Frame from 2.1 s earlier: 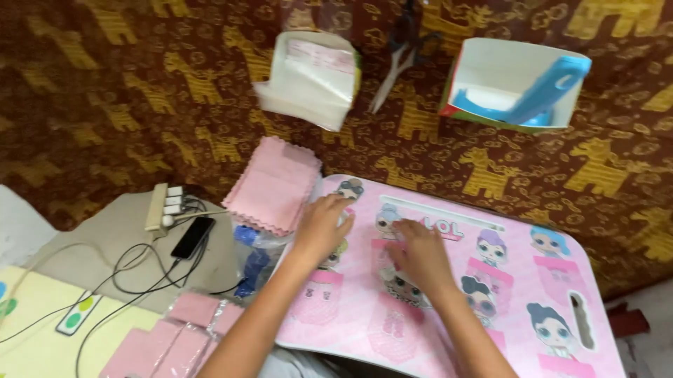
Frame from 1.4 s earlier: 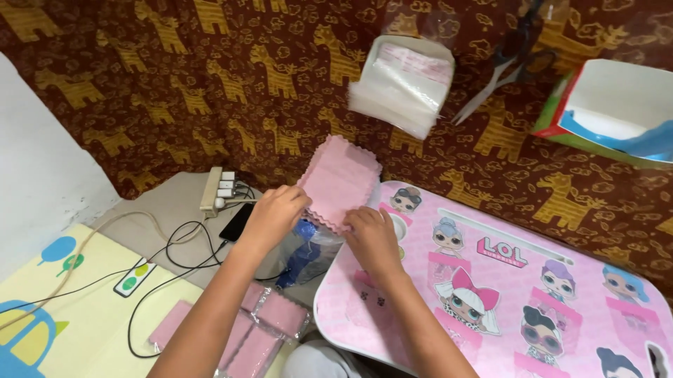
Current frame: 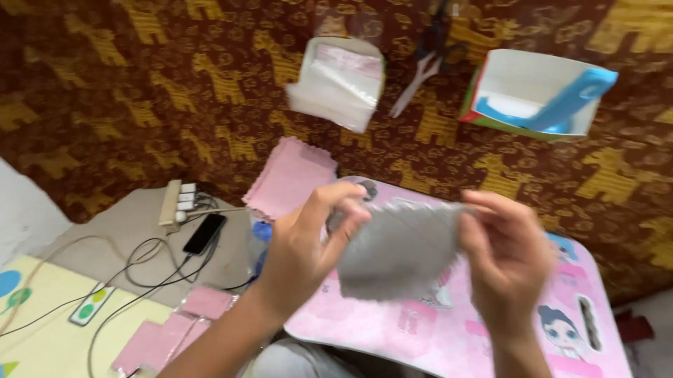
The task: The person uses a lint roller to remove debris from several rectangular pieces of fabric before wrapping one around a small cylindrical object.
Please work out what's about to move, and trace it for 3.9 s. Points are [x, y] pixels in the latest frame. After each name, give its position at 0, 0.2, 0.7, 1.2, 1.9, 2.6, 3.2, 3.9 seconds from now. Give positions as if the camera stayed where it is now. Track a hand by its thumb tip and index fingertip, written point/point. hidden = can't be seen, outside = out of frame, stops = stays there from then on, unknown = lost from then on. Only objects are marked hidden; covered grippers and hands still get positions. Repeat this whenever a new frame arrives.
pink and grey cloth with scalloped edges: [400, 250] [474, 322] [463, 331] [462, 315] [461, 319] [454, 309] [443, 316] [451, 304]
blue lint roller: [542, 113] [542, 113] [542, 113] [542, 113] [525, 110] [519, 360] [447, 271] outside
left hand: [365, 217]/[358, 190] [439, 255]/[445, 228] [432, 282]/[439, 264] [431, 276]/[436, 256] [430, 279]/[429, 256] [432, 271]/[431, 248] [409, 250]/[417, 232] [425, 274]/[427, 252]
right hand: [462, 220]/[474, 196] [543, 268]/[560, 248] [487, 297]/[492, 274] [488, 280]/[486, 256] [600, 104]/[576, 88] outside [466, 298]/[457, 283] outside

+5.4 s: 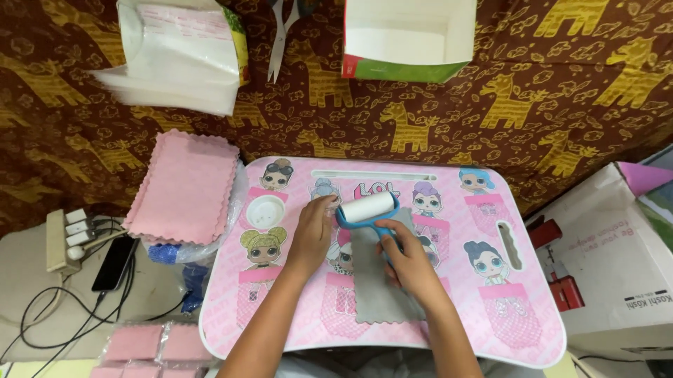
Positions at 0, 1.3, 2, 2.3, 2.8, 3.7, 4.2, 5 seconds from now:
pink and grey cloth with scalloped edges: [379, 271] [381, 270] [381, 261] [383, 267] [383, 256] [383, 260] [382, 259] [375, 265]
blue lint roller: [371, 215] [393, 261] [399, 220] [410, 254] [408, 290] [432, 323] [370, 266] [380, 239]
left hand: [327, 210]/[337, 196] [343, 228]/[348, 212] [354, 239]/[351, 217] [354, 238]/[351, 217] [352, 237]/[349, 218] [351, 237]/[351, 223] [348, 234]/[349, 221] [339, 223]/[341, 202]
right hand: [386, 237]/[376, 227] [415, 297]/[405, 280] [405, 247]/[400, 227] [424, 295]/[417, 272] [435, 329]/[423, 313] [476, 364]/[458, 348] [400, 287]/[384, 276] [396, 269]/[386, 255]

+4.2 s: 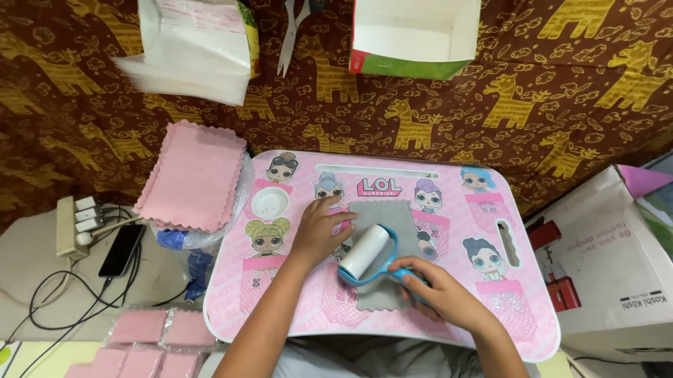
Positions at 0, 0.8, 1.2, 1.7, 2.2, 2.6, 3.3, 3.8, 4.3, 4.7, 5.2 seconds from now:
blue lint roller: [374, 259] [385, 234] [385, 238] [415, 300] [395, 210] [425, 311] [381, 214] [427, 318] [380, 241] [417, 311] [378, 221]
left hand: [353, 228]/[355, 216] [345, 218]/[347, 197] [342, 222]/[349, 202] [355, 234]/[355, 216] [355, 234]/[355, 217] [356, 233]/[355, 215] [336, 215]/[342, 196] [352, 230]/[352, 213] [345, 223]/[347, 206] [353, 230]/[351, 212] [338, 216]/[343, 198]
right hand: [404, 280]/[388, 270] [400, 263]/[391, 249] [400, 268]/[391, 255] [431, 347]/[424, 327] [403, 234]/[396, 219] [446, 357]/[441, 340] [395, 241]/[387, 228] [455, 365]/[449, 351] [397, 267]/[387, 254] [438, 359]/[434, 341] [391, 247]/[384, 234]

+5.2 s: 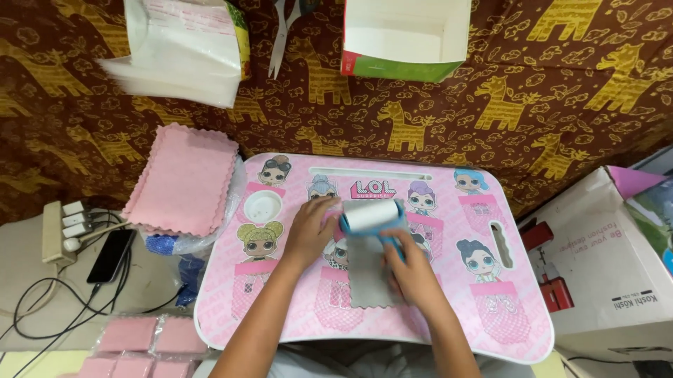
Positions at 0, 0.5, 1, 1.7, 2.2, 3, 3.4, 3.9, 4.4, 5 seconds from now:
pink and grey cloth with scalloped edges: [371, 258] [380, 247] [378, 254] [382, 248] [371, 253] [382, 245] [374, 249] [381, 247] [383, 259] [380, 249]
blue lint roller: [374, 223] [405, 291] [396, 236] [425, 317] [368, 217] [411, 299] [390, 202] [417, 307] [516, 165] [396, 49]
left hand: [335, 217]/[339, 200] [348, 231]/[347, 213] [348, 232]/[348, 214] [350, 231]/[348, 213] [332, 211]/[336, 197] [353, 233]/[350, 209] [351, 233]/[349, 210] [356, 235]/[351, 209] [362, 254]/[358, 216] [351, 227]/[348, 206]
right hand: [388, 248]/[381, 236] [423, 336]/[416, 317] [405, 269]/[397, 250] [451, 367]/[442, 346] [384, 239]/[376, 228] [429, 347]/[420, 326] [397, 222]/[392, 208] [437, 358]/[430, 336] [519, 262]/[582, 219] [439, 50]/[426, 41]

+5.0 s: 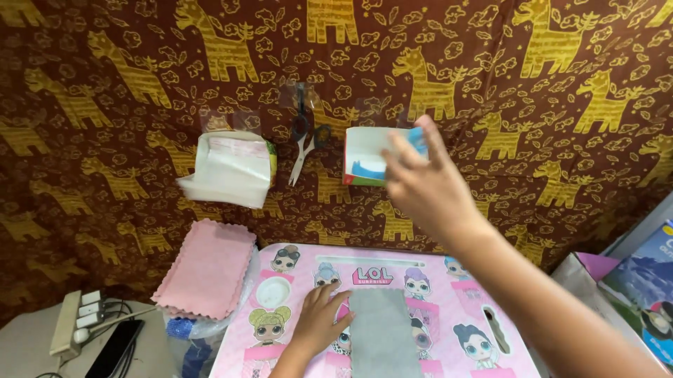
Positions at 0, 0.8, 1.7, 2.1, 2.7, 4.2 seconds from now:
pink and grey cloth with scalloped edges: [381, 336] [382, 344] [379, 336] [381, 350] [381, 360] [382, 363]
left hand: [353, 314]/[350, 293] [344, 301]/[340, 284] [345, 289]/[344, 291] [340, 314]/[343, 314] outside outside
right hand: [412, 174]/[402, 170] [403, 303]/[401, 292] [403, 287]/[399, 284] [418, 320]/[413, 316] outside outside

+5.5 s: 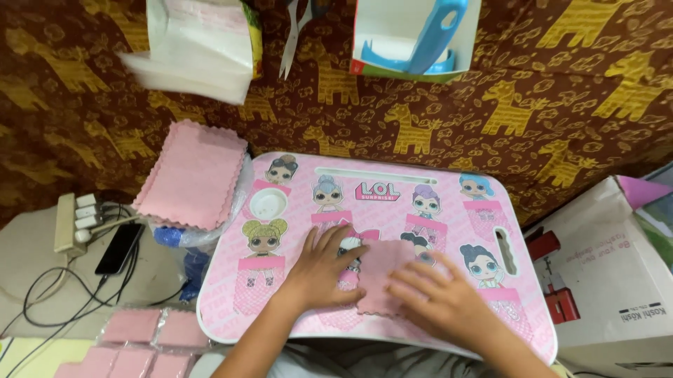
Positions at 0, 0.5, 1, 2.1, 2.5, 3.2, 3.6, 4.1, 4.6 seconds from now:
blue lint roller: [416, 56] [416, 56] outside [412, 291] [418, 297] [429, 318] [401, 250] [423, 290] [400, 262]
right hand: [394, 309]/[387, 283] [431, 85]/[387, 54] outside [447, 328]/[435, 306] [432, 354]/[431, 324] [459, 374]/[453, 345] [418, 286]/[413, 260] [459, 334]/[450, 310] [428, 297]/[418, 272]

